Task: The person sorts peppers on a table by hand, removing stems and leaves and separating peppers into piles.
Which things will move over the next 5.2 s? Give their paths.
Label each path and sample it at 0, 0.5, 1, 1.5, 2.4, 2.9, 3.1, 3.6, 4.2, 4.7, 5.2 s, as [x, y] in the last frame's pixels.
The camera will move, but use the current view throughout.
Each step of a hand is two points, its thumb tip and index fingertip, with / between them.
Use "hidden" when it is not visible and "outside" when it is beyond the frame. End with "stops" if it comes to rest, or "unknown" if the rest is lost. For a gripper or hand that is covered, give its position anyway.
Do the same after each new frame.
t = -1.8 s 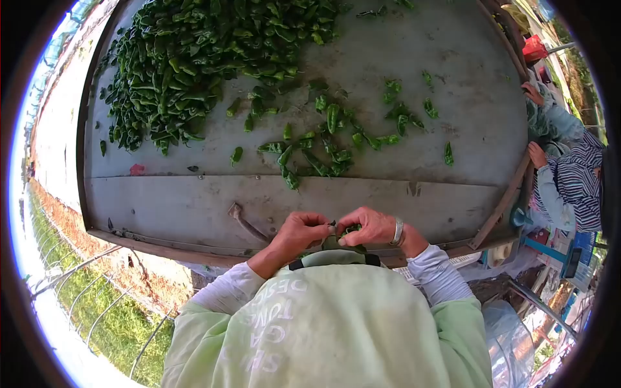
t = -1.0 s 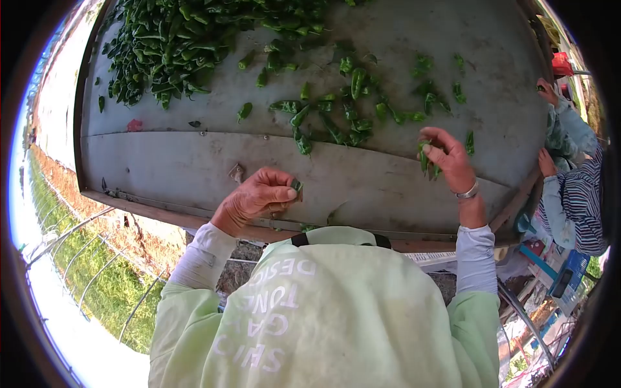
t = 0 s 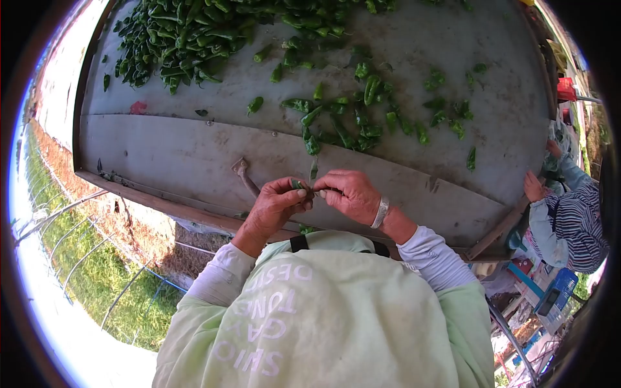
bunch of pepper leaves and stems: [299, 186] [285, 175] [297, 171] [309, 166] [342, 158] [347, 187] [344, 204] [307, 195] [262, 185] [157, 223] hidden
long green pepper: [371, 90] [370, 89] [407, 96] hidden hidden hidden hidden hidden hidden hidden hidden
handful of green peppers: hidden hidden [369, 85] [355, 86] [360, 169] [372, 183] [369, 194] [362, 240] [460, 156] hidden hidden
stubby green pepper: hidden hidden hidden hidden hidden hidden [351, 178] [353, 183] [353, 183] [354, 185] [441, 152]
left hand: [301, 190]/[306, 189] [290, 180]/[293, 167] [304, 187]/[308, 180] [306, 171]/[311, 166] [347, 148]/[347, 154] [353, 182]/[349, 189] [359, 197]/[354, 207] [349, 249]/[335, 252] [247, 180]/[253, 188] [151, 226]/[152, 216] [159, 184]/[150, 176]
right hand: [326, 195]/[322, 188] [359, 124]/[360, 112] [411, 87]/[402, 80] [348, 83]/[348, 76] [363, 182]/[356, 168] [370, 191]/[361, 166] [365, 204]/[360, 183] [370, 247]/[359, 236] [461, 145]/[472, 128] [355, 198]/[352, 175] [451, 139]/[441, 126]

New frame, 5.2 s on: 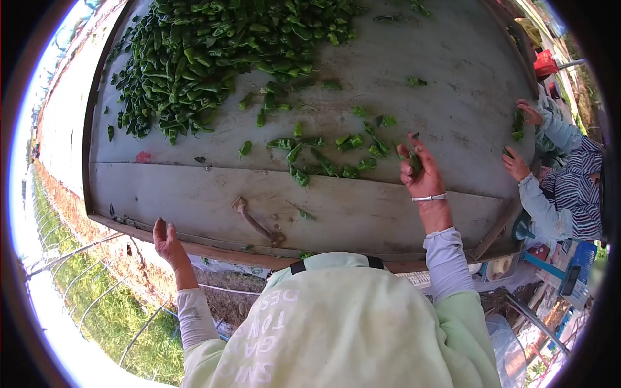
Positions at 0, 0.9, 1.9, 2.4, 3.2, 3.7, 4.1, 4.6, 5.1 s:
handful of small green peppers: [378, 145] [391, 138] [345, 216] [371, 249] [451, 279] [466, 291] [465, 268] [476, 215] hidden
left hand: [169, 225]/[160, 218] [352, 141]/[353, 131] [333, 204]/[339, 201] [321, 228]/[330, 223] [288, 207]/[291, 203] [298, 204]/[301, 199] [299, 205]/[302, 202] [283, 206]/[287, 202] [244, 205]/[247, 202]
right hand: [422, 149]/[412, 138] [394, 135]/[395, 133] [344, 218]/[344, 209] [361, 253]/[358, 249] [460, 275]/[457, 263] [473, 292]/[474, 281] [473, 265]/[471, 251] [487, 203]/[480, 180] [474, 275]/[475, 273]

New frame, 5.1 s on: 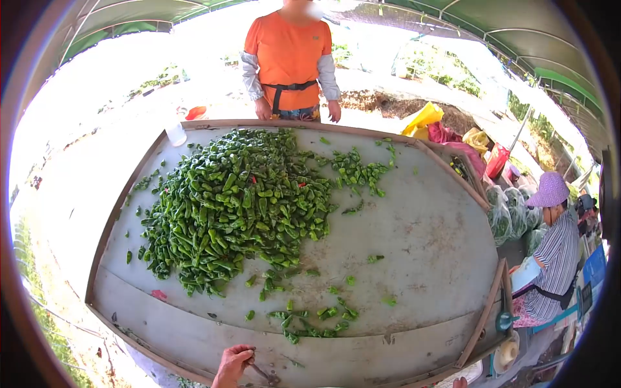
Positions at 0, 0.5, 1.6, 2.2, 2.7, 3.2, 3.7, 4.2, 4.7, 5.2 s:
few green peppers: [347, 312] [347, 312] [356, 324] [385, 313] [380, 306] hidden hidden hidden hidden hidden
left hand: [250, 351]/[252, 349] [159, 377]/[155, 373] [241, 345]/[241, 340] [260, 340]/[261, 335] [268, 334]/[268, 329] [289, 288]/[291, 284] [273, 262]/[272, 258] [317, 309]/[319, 305] [269, 274]/[269, 270] [294, 246]/[295, 243]
right hand: [460, 377]/[461, 376] [415, 346]/[419, 340] [358, 327]/[357, 318] [388, 310]/[393, 299] [341, 312]/[342, 308] [365, 321]/[365, 310] stops

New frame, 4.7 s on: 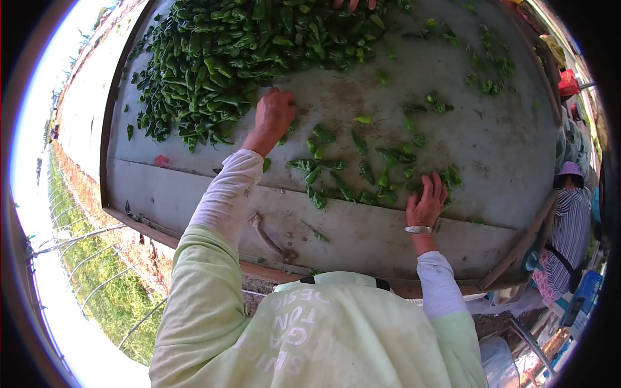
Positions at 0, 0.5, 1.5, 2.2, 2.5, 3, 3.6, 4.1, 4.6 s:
loose cluster of green peppers: [361, 177] [361, 177] [361, 177] [361, 177] [361, 177] [361, 177] [352, 180] [426, 159] [431, 128]
left hand: [291, 107]/[291, 102] [329, 68]/[332, 64] [152, 245]/[142, 242] [247, 182]/[237, 167] [261, 188]/[251, 173] [284, 183]/[267, 156] [338, 211]/[335, 163] [412, 188]/[427, 161] [371, 126]/[373, 113]

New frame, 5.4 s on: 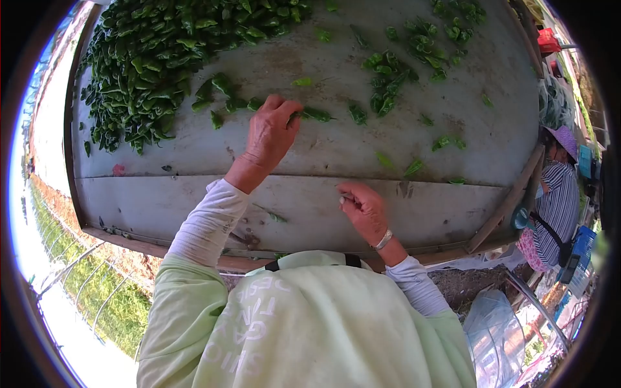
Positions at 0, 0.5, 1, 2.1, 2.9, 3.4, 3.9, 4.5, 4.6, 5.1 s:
small green pepper: [258, 104] [285, 94] [335, 131] [379, 177] [378, 178] [381, 177] hidden hidden hidden hidden
clump of glossy green peppers: hidden hidden [277, 8] [290, 19] [306, 125] [289, 126] stops
handful of plump peppers: hidden hidden hidden hidden hidden hidden [335, 134] [302, 218] [304, 226] [356, 269]
left hand: [296, 121]/[298, 109] [294, 94]/[295, 82] [346, 133]/[348, 122] [311, 16]/outside [290, 97]/[291, 82] [354, 149]/[368, 132] [268, 193]/[273, 184] [266, 205]/[287, 194] [275, 214]/[299, 202] [340, 256]/[351, 237]
right hand: [346, 202]/[343, 190] [358, 195]/[356, 183] [366, 159]/[348, 152] [370, 171]/[369, 167] [369, 172]/[370, 166] [370, 169]/[369, 167] [336, 131]/[334, 116] [293, 231]/[297, 225] [297, 239]/[302, 234] [352, 280]/[348, 273]

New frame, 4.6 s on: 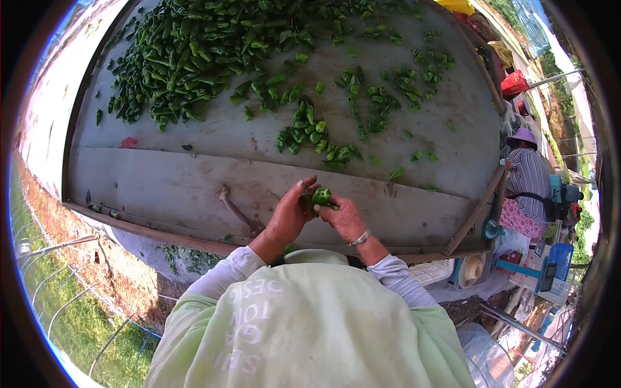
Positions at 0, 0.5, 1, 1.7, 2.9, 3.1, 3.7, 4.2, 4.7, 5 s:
handful of plump peppers: [320, 198] [362, 239] [436, 290] hidden hidden hidden hidden hidden hidden hidden
small green pepper: hidden hidden hidden hidden [317, 142] [337, 171] [344, 221] [322, 236] [309, 243] [305, 244]
left hand: [298, 185]/[315, 180] [351, 221]/[354, 216] [343, 221]/[345, 224] [317, 165]/[327, 148] [323, 146]/[323, 141] [341, 164]/[344, 166] [338, 211]/[343, 213] [328, 226]/[328, 222] [316, 230]/[310, 231] [308, 226]/[301, 228]
right hand: [315, 207]/[317, 207] [361, 247]/[355, 242] [440, 288]/[434, 282] [412, 253]/[411, 248] [385, 248]/[384, 242] [377, 230]/[372, 222] [335, 225]/[339, 209] [317, 239]/[314, 235] [311, 245]/[305, 248] [308, 247]/[302, 250]

